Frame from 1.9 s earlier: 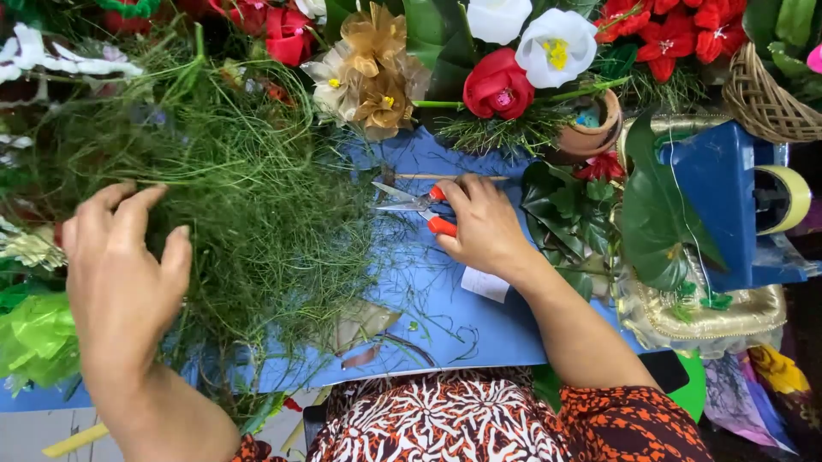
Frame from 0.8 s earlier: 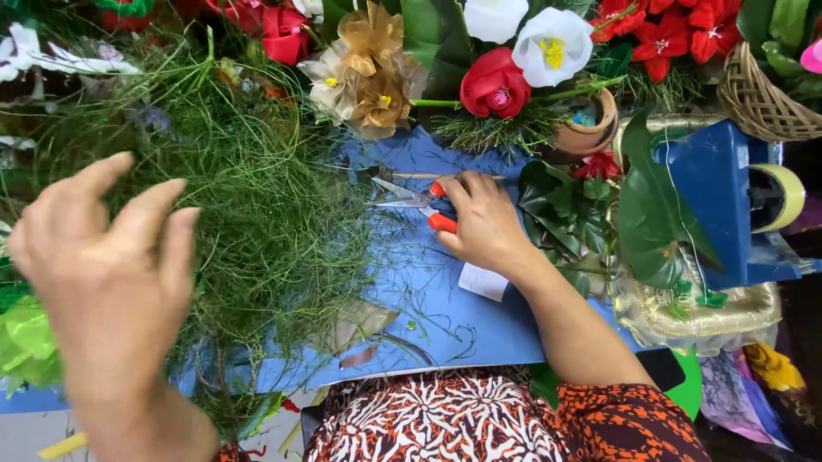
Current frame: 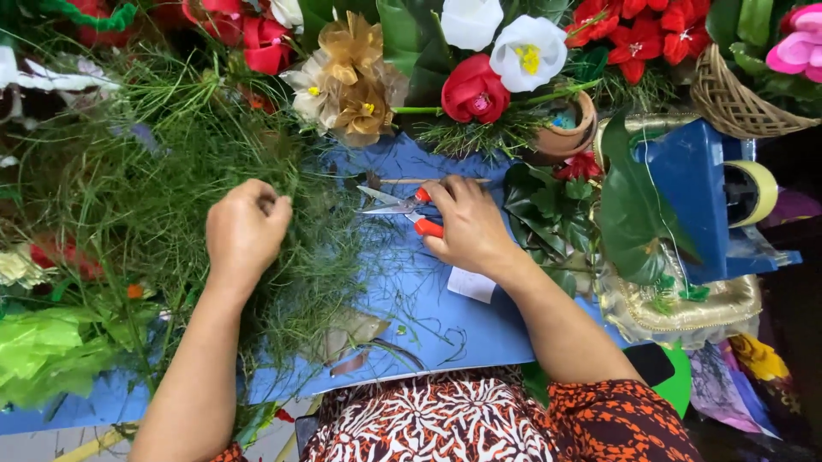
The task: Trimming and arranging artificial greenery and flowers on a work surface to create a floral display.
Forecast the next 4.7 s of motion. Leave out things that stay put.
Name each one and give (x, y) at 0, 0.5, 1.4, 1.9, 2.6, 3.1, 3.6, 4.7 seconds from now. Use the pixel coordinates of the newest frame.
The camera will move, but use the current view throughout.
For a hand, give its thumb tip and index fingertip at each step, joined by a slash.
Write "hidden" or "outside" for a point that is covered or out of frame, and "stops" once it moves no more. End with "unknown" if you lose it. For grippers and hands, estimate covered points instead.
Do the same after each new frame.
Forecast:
orange-handled pruning shears: (411, 209) (411, 208) (411, 209) (410, 210) (417, 198) (409, 186) (390, 187) (411, 206)
feathery green fern sprig: hidden (255, 176) (314, 159) (272, 221) (302, 105) (290, 73) (285, 93) (256, 46)
left hand: (287, 204)/(276, 204) (259, 167)/(250, 125) (315, 148)/(313, 138) (277, 229)/(281, 217) (306, 85)/(298, 102) (294, 66)/(282, 88) (280, 79)/(279, 92) outside
right hand: (428, 235)/(425, 188) (427, 235)/(426, 190) (428, 236)/(426, 189) (429, 237)/(425, 191) (433, 224)/(429, 178) (423, 213)/(430, 167) (401, 214)/(408, 164) (403, 220)/(407, 172)

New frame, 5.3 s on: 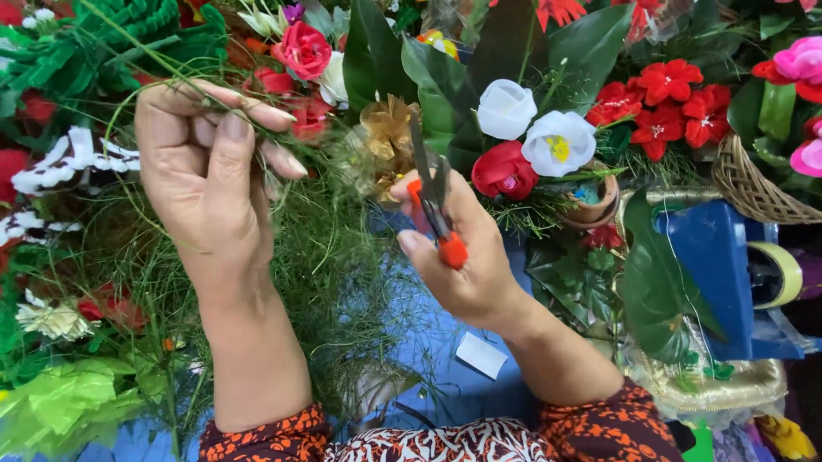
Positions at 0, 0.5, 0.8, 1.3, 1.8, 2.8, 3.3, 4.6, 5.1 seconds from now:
orange-handled pruning shears: (435, 218) (432, 197) (462, 179) (425, 203) (442, 194) (405, 222) (394, 204) (382, 211) (354, 322)
feathery green fern sprig: (298, 151) (354, 161) (321, 164) (366, 166) (312, 164) (268, 159) (331, 181) (325, 196) (157, 213)
bare green stem offcut: hidden hidden hidden hidden hidden hidden hidden (361, 96) (309, 199)
left hand: (239, 114)/(222, 104) (312, 131)/(299, 124) (221, 131)/(213, 112) (361, 149)/(349, 184) (280, 120)/(294, 120) (244, 111)/(270, 95) (317, 158)/(340, 177) (323, 186)/(335, 217) (45, 153)/(101, 135)
right hand: (407, 231)/(397, 192) (390, 217)/(389, 205) (415, 194)/(415, 176) (386, 217)/(393, 202) (414, 211)/(417, 171) (392, 252)/(385, 185) (383, 234)/(392, 197) (365, 235)/(396, 234) (359, 343)/(368, 316)

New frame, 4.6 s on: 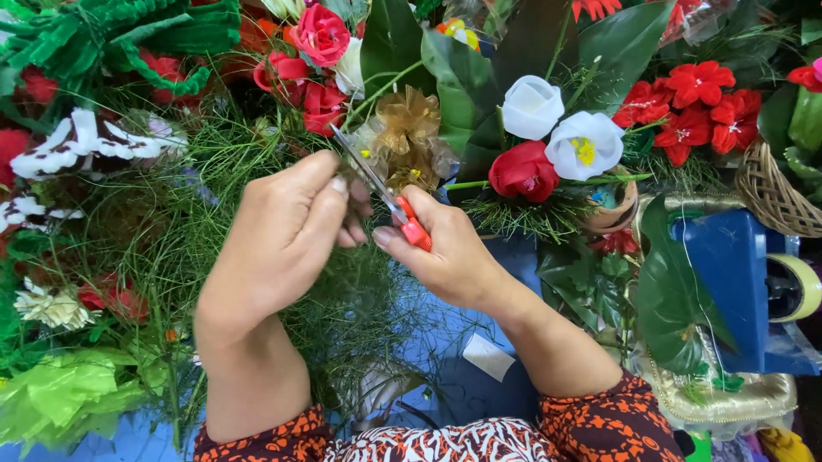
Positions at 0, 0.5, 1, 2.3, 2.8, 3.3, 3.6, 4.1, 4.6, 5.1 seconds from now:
orange-handled pruning shears: (397, 209) (365, 325) (386, 365) (431, 224) (398, 275) (428, 236) (430, 217) (420, 213) (404, 221) (397, 224)
feathery green fern sprig: (340, 193) (163, 206) (131, 201) (366, 196) (274, 145) (219, 130) (252, 138) (341, 170) (322, 164) (285, 149)
bare green stem offcut: (383, 87) (322, 194) (285, 304) hidden hidden hidden hidden hidden hidden hidden
left hand: (339, 183)/(350, 215) (43, 140)/(104, 120) (2, 136)/(4, 96) (299, 142)/(326, 106) (238, 107)/(254, 108) (164, 94)/(198, 95) (228, 120)/(258, 120) (325, 162)/(328, 189) (311, 149)/(337, 153) (272, 132)/(295, 139)
right hand: (378, 234)/(410, 234) (370, 348)/(380, 319) (423, 382)/(397, 338) (427, 276)/(407, 240) (415, 300)/(393, 260) (444, 274)/(452, 200) (446, 259)/(464, 184) (429, 250)/(455, 187) (411, 253)/(441, 223) (416, 254)/(434, 229)

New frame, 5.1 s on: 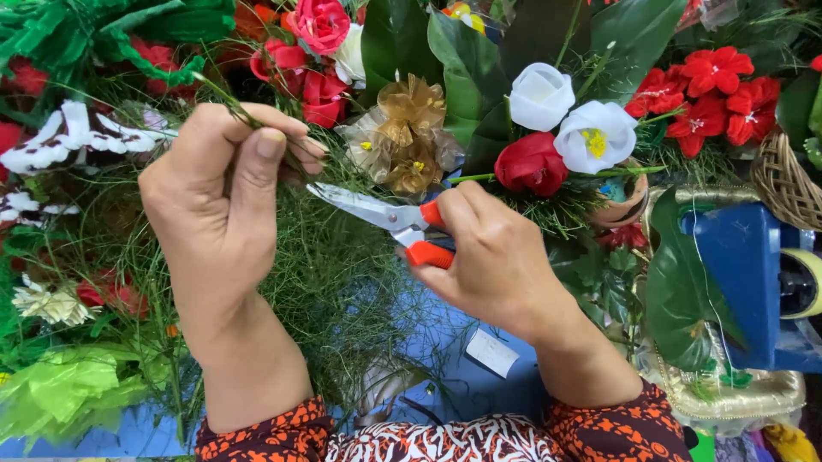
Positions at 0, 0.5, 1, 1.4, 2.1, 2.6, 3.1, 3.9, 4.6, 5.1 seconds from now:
orange-handled pruning shears: (402, 221) (420, 219) (401, 223) (419, 225) (458, 227) (421, 225) (406, 229) (425, 214) (406, 219) (444, 220)
feathery green fern sprig: (285, 145) (288, 152) (292, 148) (225, 111) (225, 112) (309, 142) (313, 141) (280, 116) (301, 126) (248, 115)
left hand: (271, 128)/(296, 135) (279, 144)/(304, 149) (282, 138)/(309, 142) (213, 98)/(234, 114) (201, 94)/(221, 91) (303, 136)/(312, 130) (311, 133)/(316, 123) (279, 108)/(276, 96) (298, 116)/(304, 108) (218, 95)/(246, 96)
right hand: (422, 251)/(440, 226) (417, 262)/(459, 210) (405, 263)/(441, 230) (417, 267)/(456, 223) (452, 271)/(488, 222) (416, 273)/(459, 220) (408, 272)/(445, 233) (412, 260)/(462, 211) (403, 268)/(450, 228) (449, 262)/(485, 217)

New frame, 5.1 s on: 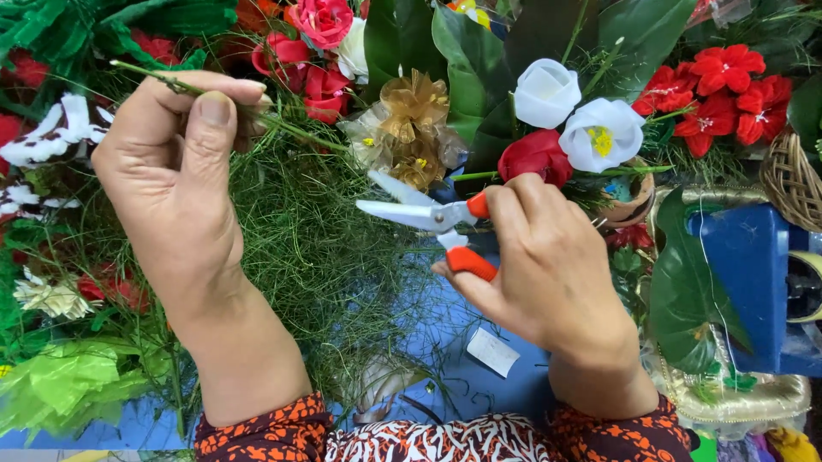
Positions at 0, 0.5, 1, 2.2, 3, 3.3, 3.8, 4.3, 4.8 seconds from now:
orange-handled pruning shears: (446, 219) (387, 299) (370, 292) (386, 300) stops
feathery green fern sprig: (247, 112) (224, 99) (251, 114) (428, 234) (406, 182) (414, 180) (439, 107) (479, 81) (498, 83)
left hand: (215, 91)/(245, 93) (185, 81)/(211, 83) (227, 88)/(249, 102) (410, 231)/(447, 199) (439, 194)/(452, 191) (426, 183)/(428, 174) (440, 110)/(452, 102) (492, 83)/(492, 90) (500, 90)/(505, 100)
right hand: (449, 263)/(487, 218) (399, 335)/(415, 287) (372, 338)/(389, 270) (496, 242)/(494, 240) (491, 209)/(481, 225) (507, 206)/(495, 205) (702, 128)/(686, 123) (727, 112)/(712, 117) (702, 107)/(694, 104)

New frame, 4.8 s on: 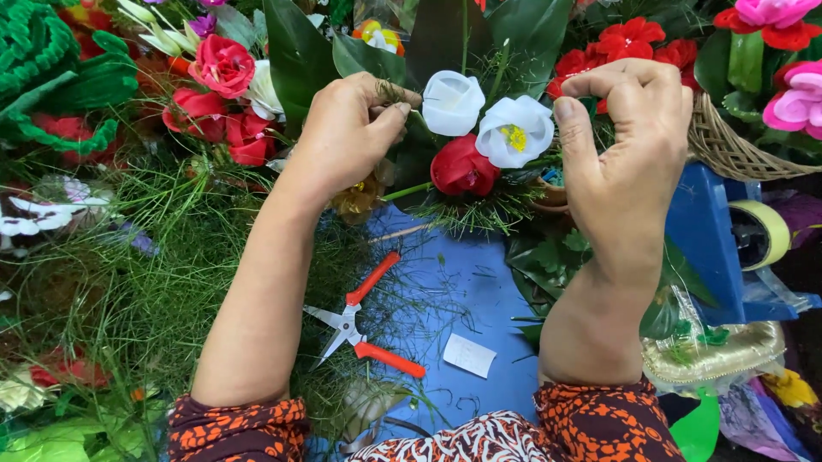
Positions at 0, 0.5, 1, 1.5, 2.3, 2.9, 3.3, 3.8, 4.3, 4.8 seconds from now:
feathery green fern sprig: (397, 100) (400, 88) (412, 102) (411, 104) (414, 105) (415, 109) (410, 116) stops
left hand: (401, 106)/(411, 113) (405, 96)/(400, 97) (410, 111)/(411, 103) (413, 105)/(406, 104) (418, 110)/(410, 112) (415, 116)/(415, 112) (406, 105)/(405, 86) (384, 95)/(376, 57) (203, 183)/(217, 150) (127, 194)/(128, 168)
right hand: (569, 95)/(566, 93) (555, 96)/(562, 91) (551, 96)/(560, 91) (547, 96)/(557, 93) (539, 96)/(551, 91) (537, 96)/(550, 90) (539, 97)/(550, 90) (533, 100)/(548, 91) (564, 125)/(576, 101) (497, 228)/(510, 178)

